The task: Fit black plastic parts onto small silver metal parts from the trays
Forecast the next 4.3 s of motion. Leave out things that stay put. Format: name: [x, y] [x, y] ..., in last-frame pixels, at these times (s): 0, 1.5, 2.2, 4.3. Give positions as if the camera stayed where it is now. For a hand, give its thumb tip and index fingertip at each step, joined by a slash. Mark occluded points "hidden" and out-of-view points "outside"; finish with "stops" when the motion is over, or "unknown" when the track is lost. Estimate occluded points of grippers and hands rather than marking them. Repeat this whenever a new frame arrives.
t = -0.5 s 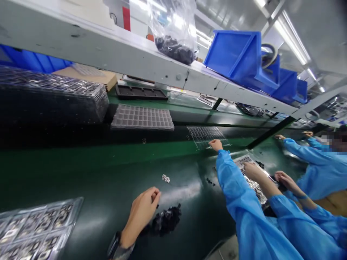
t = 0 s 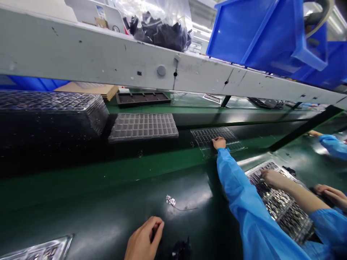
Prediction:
empty clear plastic tray: [217, 141] [209, 147] [209, 144] [142, 128]
left hand: [162, 224]/[162, 231] [163, 224]/[166, 227] [165, 226]/[168, 225] unknown
right hand: [212, 140]/[214, 140] [198, 163]/[199, 161] [198, 144]/[197, 145] [109, 139]/[110, 138]

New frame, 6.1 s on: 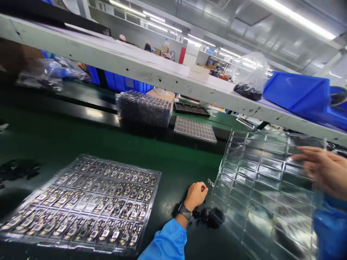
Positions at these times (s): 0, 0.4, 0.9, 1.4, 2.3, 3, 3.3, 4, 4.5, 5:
empty clear plastic tray: hidden [220, 140] [208, 134] [197, 129] [203, 131] stops
small silver metal part: [210, 182] [210, 182] [210, 182] [210, 182] [212, 181] [212, 182] [210, 174] [205, 184] [207, 187] [208, 187]
small black plastic part: hidden hidden hidden hidden hidden [206, 200] [219, 196] [209, 187] stops
left hand: [206, 189]/[207, 192] [205, 189]/[207, 192] [205, 190]/[207, 193] [206, 189]/[207, 192] [211, 182]/[208, 176] [211, 187]/[210, 180] [211, 176]/[209, 172] [207, 189]/[203, 177] [207, 191]/[203, 182] [208, 192]/[204, 183]

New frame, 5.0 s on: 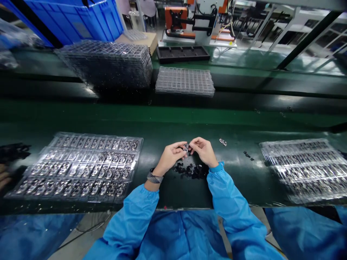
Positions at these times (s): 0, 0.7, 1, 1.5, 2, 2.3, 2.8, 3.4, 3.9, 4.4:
small silver metal part: [187, 148] [188, 149] [188, 148] [188, 148] [187, 148] [188, 151] [189, 152] [186, 151] [100, 168] [115, 151]
left hand: [188, 153]/[188, 143] [188, 153]/[188, 144] [187, 152]/[187, 143] [187, 152]/[187, 144] [189, 153]/[188, 144] [190, 154]/[190, 145] [189, 156]/[191, 146] [190, 154]/[190, 144] [105, 169]/[101, 163] [123, 147]/[117, 146]
right hand: [190, 144]/[191, 146] [189, 144]/[191, 146] [189, 144]/[191, 147] [190, 144]/[191, 146] [188, 145]/[190, 145] [188, 147]/[191, 144] [190, 148]/[192, 149] [188, 147]/[189, 149] [192, 144]/[192, 146] [197, 142]/[197, 144]

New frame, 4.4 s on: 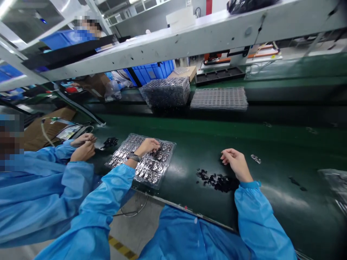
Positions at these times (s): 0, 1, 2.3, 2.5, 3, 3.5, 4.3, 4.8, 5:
small silver metal part: [267, 125] [267, 125] [235, 112] [230, 110] [205, 147] [208, 151] stops
right hand: [222, 150]/[223, 154] [205, 172]/[205, 171] unknown

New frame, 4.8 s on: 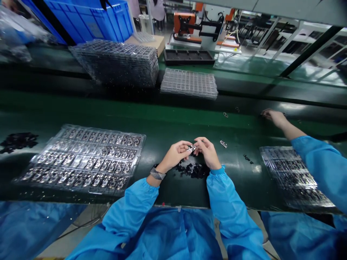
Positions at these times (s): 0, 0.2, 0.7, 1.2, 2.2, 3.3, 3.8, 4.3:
small silver metal part: [191, 149] [190, 147] [190, 145] [189, 146] [114, 142] hidden hidden hidden
small silver metal part: [237, 109] [237, 109] [237, 109] [237, 109] [237, 109] hidden hidden [222, 106]
left hand: [193, 151]/[192, 146] [192, 150]/[190, 145] [191, 149]/[189, 143] [192, 150]/[190, 144] [124, 141]/[115, 137] [145, 125]/[143, 125] [203, 113]/[202, 114] [222, 102]/[218, 99]
right hand: [196, 141]/[195, 143] [193, 145]/[194, 149] [193, 145]/[193, 147] [191, 145]/[193, 148] [191, 147]/[191, 150] [180, 163]/[178, 162] [183, 160]/[180, 159] [183, 159]/[179, 159]

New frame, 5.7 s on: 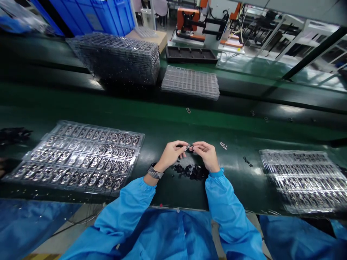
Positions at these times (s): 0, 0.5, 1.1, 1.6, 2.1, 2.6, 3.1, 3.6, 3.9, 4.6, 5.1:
small silver metal part: [190, 147] [190, 148] [190, 150] [191, 149] [191, 148] [169, 162] [88, 146] [105, 147] [108, 145] hidden hidden
small silver metal part: [188, 110] [188, 110] [188, 110] [188, 110] [188, 110] [188, 110] [188, 110] [188, 110] [188, 110] [160, 104] [172, 114]
left hand: [189, 148]/[188, 146] [189, 148]/[189, 145] [190, 151]/[189, 146] [190, 150]/[189, 145] [189, 150]/[188, 143] [172, 159]/[172, 151] [100, 139]/[94, 140] [112, 137]/[105, 138] [113, 137]/[105, 137] [160, 107]/[155, 104] [167, 110]/[163, 110]
right hand: [193, 148]/[193, 145] [192, 149]/[195, 148] [191, 150]/[193, 150] [192, 148]/[193, 150] [195, 146]/[193, 151] [194, 147]/[192, 151] [191, 149]/[190, 152] [190, 149]/[190, 152] [184, 158]/[183, 158] [182, 155]/[183, 157] [192, 151]/[193, 151]

